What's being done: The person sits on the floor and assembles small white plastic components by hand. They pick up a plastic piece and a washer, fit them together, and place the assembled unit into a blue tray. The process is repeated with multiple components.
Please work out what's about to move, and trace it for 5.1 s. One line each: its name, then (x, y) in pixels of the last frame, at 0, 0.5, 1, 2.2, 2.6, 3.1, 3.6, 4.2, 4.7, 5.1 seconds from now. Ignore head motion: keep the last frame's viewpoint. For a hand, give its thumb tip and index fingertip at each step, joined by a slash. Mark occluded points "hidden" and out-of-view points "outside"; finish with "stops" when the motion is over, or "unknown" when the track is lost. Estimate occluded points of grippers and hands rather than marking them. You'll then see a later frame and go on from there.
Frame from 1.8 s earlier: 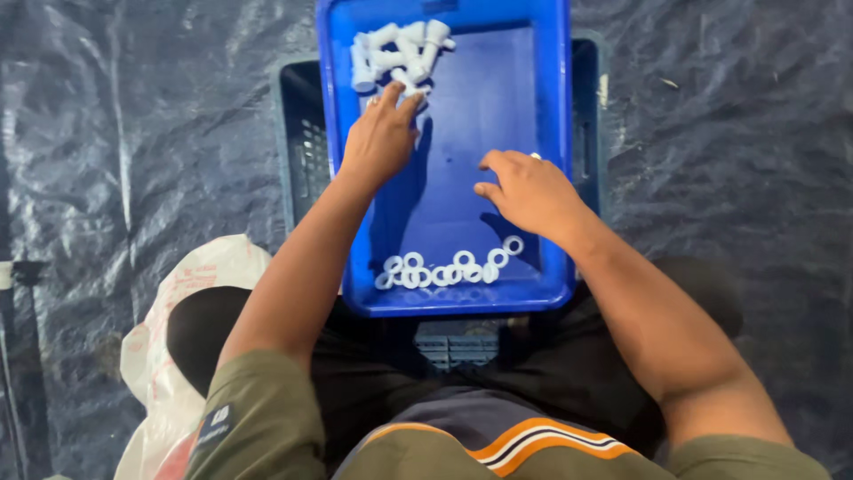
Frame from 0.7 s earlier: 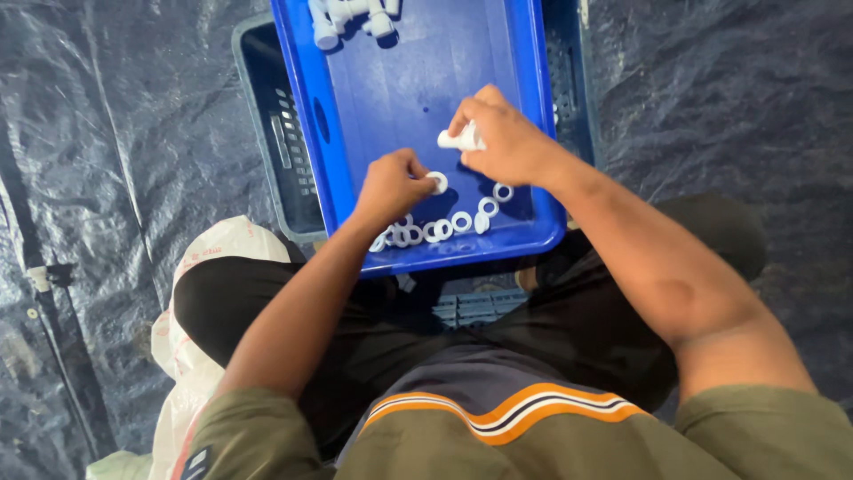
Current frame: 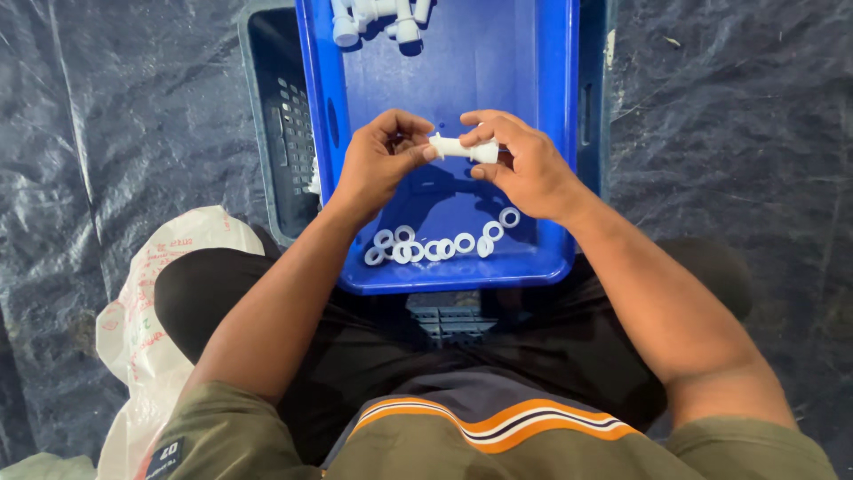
left hand: (434, 149)/(430, 132) (423, 132)/(431, 128) (422, 135)/(429, 131) (437, 147)/(436, 134) (438, 147)/(439, 132) (446, 154)/(446, 129) (444, 154)/(441, 129) (452, 169)/(452, 136) (446, 163)/(440, 126) (453, 164)/(443, 127)
right hand: (476, 171)/(466, 144) (470, 163)/(475, 129) (482, 158)/(476, 125) (481, 153)/(480, 137) (481, 157)/(476, 137) (491, 137)/(476, 135) (486, 148)/(478, 135) (490, 138)/(476, 139) (489, 146)/(479, 138) (494, 138)/(481, 134)

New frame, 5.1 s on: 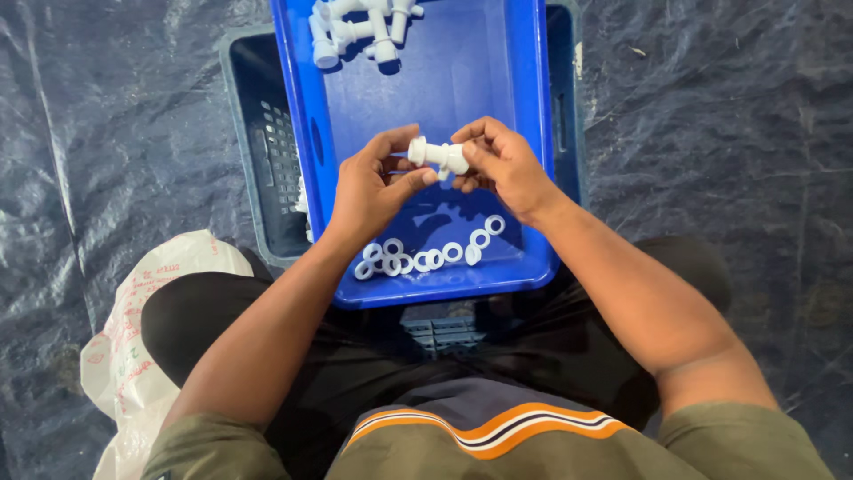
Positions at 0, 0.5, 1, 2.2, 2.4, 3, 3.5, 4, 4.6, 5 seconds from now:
white plastic tap body: (441, 156) (438, 164) (436, 168) (447, 169) (437, 166) (417, 161) hidden hidden hidden hidden
white plastic ring washer: (417, 151) (414, 163) (412, 168) (424, 167) (412, 165) (390, 164) hidden hidden hidden hidden
white plastic tap body: (382, 41) (382, 41) (382, 41) (382, 41) (382, 41) (382, 41) (382, 41) (397, 33) (515, 158) (591, 142)
white plastic tap body: (350, 31) (350, 31) (350, 31) (350, 31) (350, 31) (350, 31) (350, 31) (357, 35) (417, 134) (446, 182)
left hand: (430, 174)/(418, 140) (430, 180)/(421, 143) (425, 183)/(419, 148) (432, 189)/(428, 144) (423, 166)/(418, 151) (403, 189)/(397, 151) (298, 136)/(286, 129) (395, 73)/(380, 42) (469, 144)/(444, 114) (482, 229)/(468, 210)
right hand: (469, 147)/(456, 144) (464, 156)/(456, 150) (454, 165)/(447, 155) (465, 145)/(447, 165) (453, 170)/(447, 154) (458, 145)/(443, 165) (451, 164)/(449, 157) (465, 174)/(474, 148) (455, 174)/(465, 113) (492, 132)/(503, 108)

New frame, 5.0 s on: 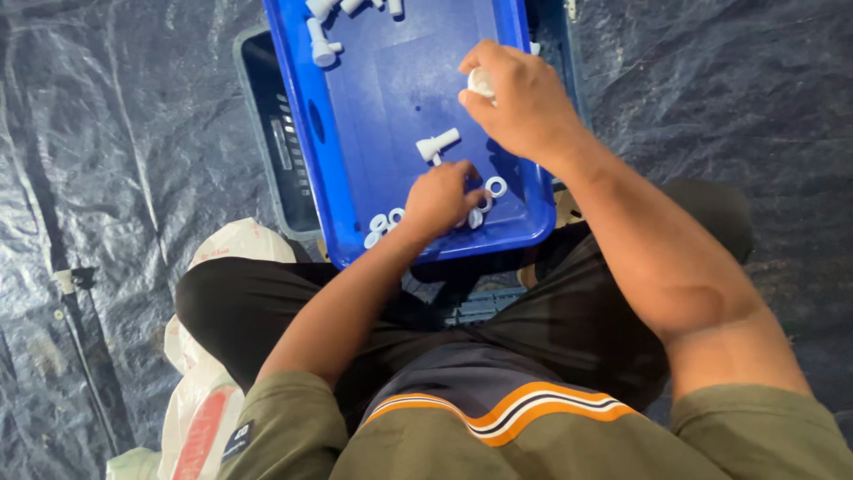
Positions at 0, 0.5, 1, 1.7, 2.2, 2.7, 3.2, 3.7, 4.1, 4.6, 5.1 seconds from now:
white plastic tap body: (481, 83) (456, 80) (307, 141) (319, 138) (339, 140) (341, 140) (333, 146) stops
white plastic ring washer: (475, 217) (434, 156) (382, 140) (388, 142) (389, 141) (392, 139) (385, 146) stops
left hand: (485, 198)/(471, 180) (439, 164)/(440, 147) (389, 146)/(396, 122) (398, 149)/(401, 126) (396, 145)/(398, 132) (391, 146)/(399, 139) (399, 144)/(402, 131) (403, 161)/(401, 130) stops
right hand: (461, 93)/(468, 66) (454, 116)/(454, 82) (438, 137)/(417, 108) (438, 124)/(430, 110) (442, 122)/(440, 113) (448, 120)/(445, 112) (448, 124)/(442, 120) (447, 121)/(438, 125) (444, 128)/(439, 128) (449, 122)/(437, 123) (435, 155)/(431, 128)

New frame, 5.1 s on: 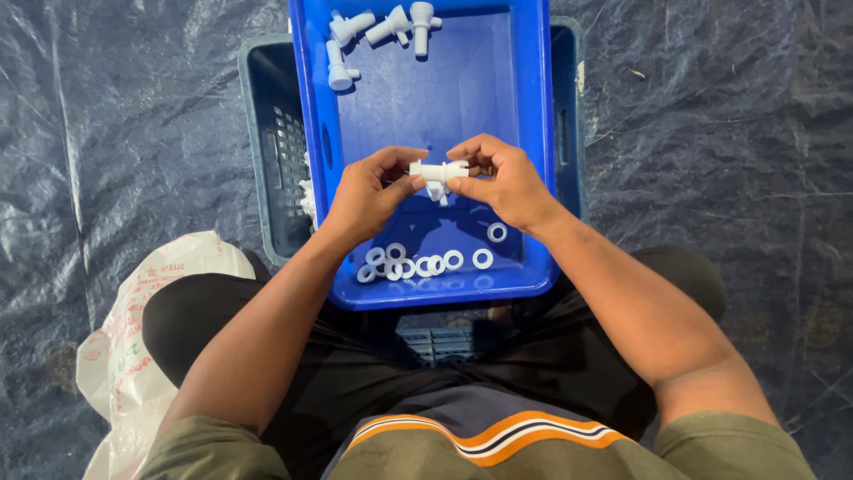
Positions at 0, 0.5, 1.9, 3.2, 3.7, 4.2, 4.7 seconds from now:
white plastic tap body: (441, 172) (439, 173) (442, 162) (418, 152) hidden hidden hidden
white plastic ring washer: (416, 172) (415, 173) (417, 164) (392, 148) hidden hidden hidden
white plastic tap body: (437, 192) (437, 192) (437, 192) (437, 192) (458, 179) (455, 184) (455, 161)
white plastic ring washer: (376, 256) (376, 256) (376, 256) (376, 256) (376, 256) (384, 205) (393, 152)
left hand: (421, 180)/(422, 158) (414, 166)/(422, 164) (426, 172)/(419, 149) (407, 171)/(397, 134) (311, 167)/(289, 151) (390, 240)/(392, 235) (382, 138)/(384, 141)
right hand: (453, 185)/(451, 160) (449, 186)/(448, 157) (453, 182)/(459, 149) (473, 153)/(453, 158) (467, 195)/(449, 188) (456, 188)/(448, 165) (461, 174)/(467, 153)

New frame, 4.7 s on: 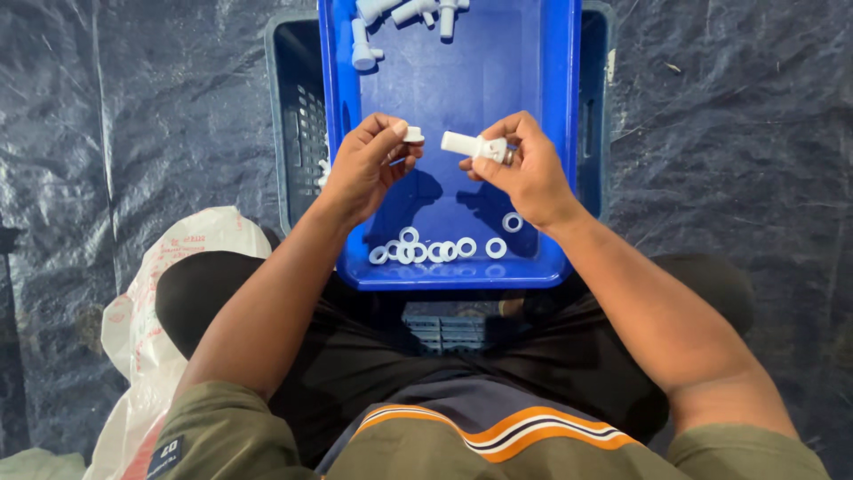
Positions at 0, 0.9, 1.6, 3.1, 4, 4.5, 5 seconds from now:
white plastic ring washer: (413, 135) (432, 136) (439, 144) (446, 150) stops
left hand: (403, 122)/(405, 126) (422, 125)/(437, 130) (436, 146)/(438, 134) (443, 160)/(446, 139) stops

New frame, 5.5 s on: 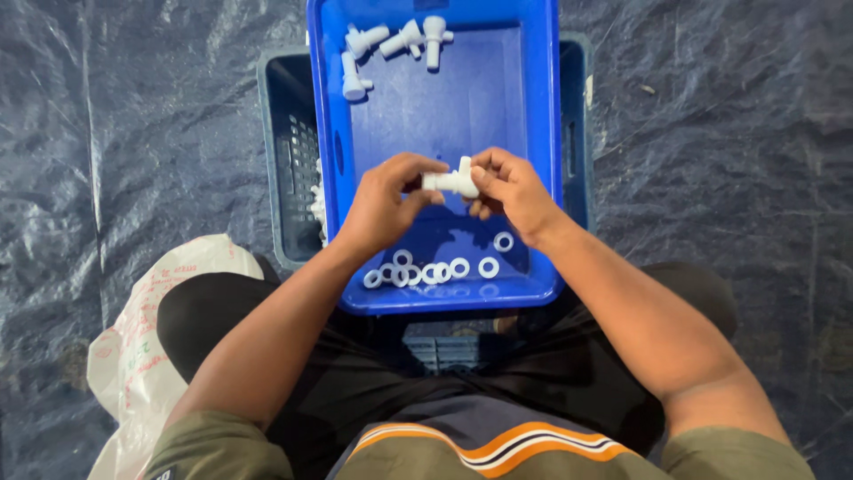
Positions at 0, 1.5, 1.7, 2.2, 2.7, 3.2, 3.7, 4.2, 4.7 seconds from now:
white plastic tap body: (454, 181) (459, 178) (465, 181) (452, 174) (290, 133) hidden hidden hidden hidden
white plastic ring washer: (431, 183) (439, 179) (448, 180) (431, 175) (267, 134) hidden hidden hidden hidden
white plastic tap body: (353, 79) (353, 79) (353, 79) (353, 79) (353, 79) (353, 79) (460, 168) (545, 175) (555, 165)
white plastic ring washer: (503, 243) (503, 243) (503, 243) (503, 243) (503, 243) (503, 243) (503, 243) (503, 243) (469, 179)
left hand: (439, 195)/(441, 166) (447, 196)/(448, 161) (451, 199)/(452, 161) (451, 188)/(441, 158) (290, 124)/(271, 117) (367, 128)/(365, 105) (453, 169)/(445, 149) (497, 245)/(498, 214) (464, 183)/(460, 178)
right hand: (473, 171)/(464, 171) (482, 161)/(467, 168) (484, 162)/(461, 173) (471, 179)/(467, 160) (469, 194)/(464, 170) (466, 199)/(464, 181) (467, 216)/(474, 157) (514, 174)/(516, 153) (524, 172)/(527, 138)

